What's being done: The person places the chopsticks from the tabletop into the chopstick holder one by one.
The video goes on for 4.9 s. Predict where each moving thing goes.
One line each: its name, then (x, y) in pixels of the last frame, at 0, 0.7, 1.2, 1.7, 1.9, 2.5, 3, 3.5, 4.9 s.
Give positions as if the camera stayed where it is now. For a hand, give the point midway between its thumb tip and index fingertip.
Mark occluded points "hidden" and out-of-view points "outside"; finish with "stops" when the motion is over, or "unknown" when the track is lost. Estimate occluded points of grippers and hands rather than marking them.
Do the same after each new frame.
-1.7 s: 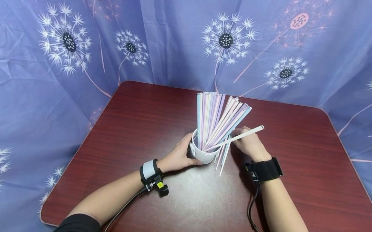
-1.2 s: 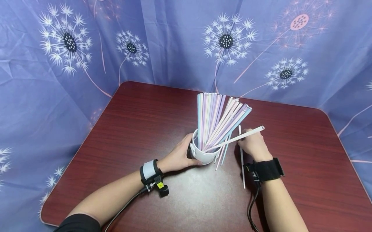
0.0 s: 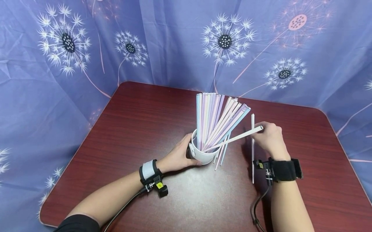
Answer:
white chopstick: (253, 148) (277, 121) (305, 128) (246, 129) (234, 132) (225, 130) (224, 131) (234, 134) (234, 134)
right hand: (255, 130) (290, 110) (317, 119) (255, 125) (241, 129) (231, 129) (240, 121) (276, 111) (234, 137)

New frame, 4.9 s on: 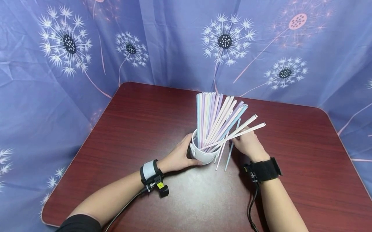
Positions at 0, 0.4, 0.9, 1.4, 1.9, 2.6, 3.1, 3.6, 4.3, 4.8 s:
light blue chopstick: (232, 144) (242, 161) (246, 166) (264, 147) (276, 136) (229, 130) (213, 131) (201, 124) (198, 121) (198, 121)
right hand: (234, 136) (242, 148) (245, 144) (270, 124) (294, 117) (238, 130) (217, 134) (212, 135) (293, 106) (240, 128)

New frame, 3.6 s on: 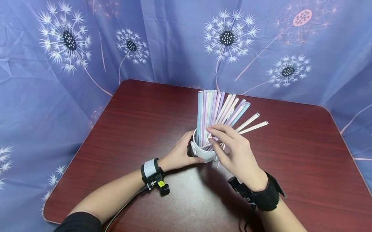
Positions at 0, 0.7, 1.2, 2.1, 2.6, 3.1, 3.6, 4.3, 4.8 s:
pink chopstick: (219, 163) (219, 163) (219, 163) (235, 150) (246, 155) (251, 148) (276, 126) (272, 122) (229, 127)
right hand: (212, 134) (296, 106) (241, 126) (239, 136) (248, 140) (253, 134) (286, 112) (283, 116) (234, 128)

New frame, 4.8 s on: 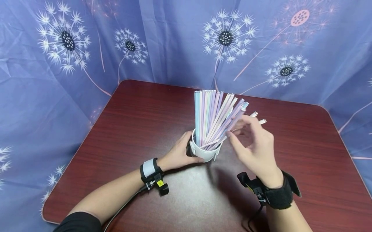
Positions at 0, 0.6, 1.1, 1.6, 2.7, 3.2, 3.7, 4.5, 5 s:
white chopstick: hidden hidden hidden hidden (227, 139) (236, 145) (243, 153) (258, 141) (278, 127)
right hand: (233, 127) (228, 125) (254, 119) (284, 108) (228, 133) (239, 130) (245, 142) (261, 127) (289, 115)

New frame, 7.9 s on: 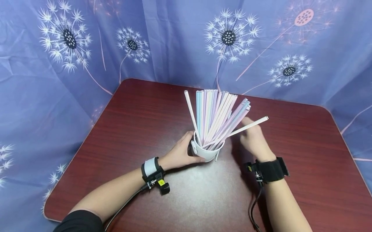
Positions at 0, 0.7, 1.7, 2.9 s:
pale green chopstick: (219, 151) (240, 156) (283, 131) (228, 127)
right hand: (242, 125) (240, 136) (293, 115) (229, 130)

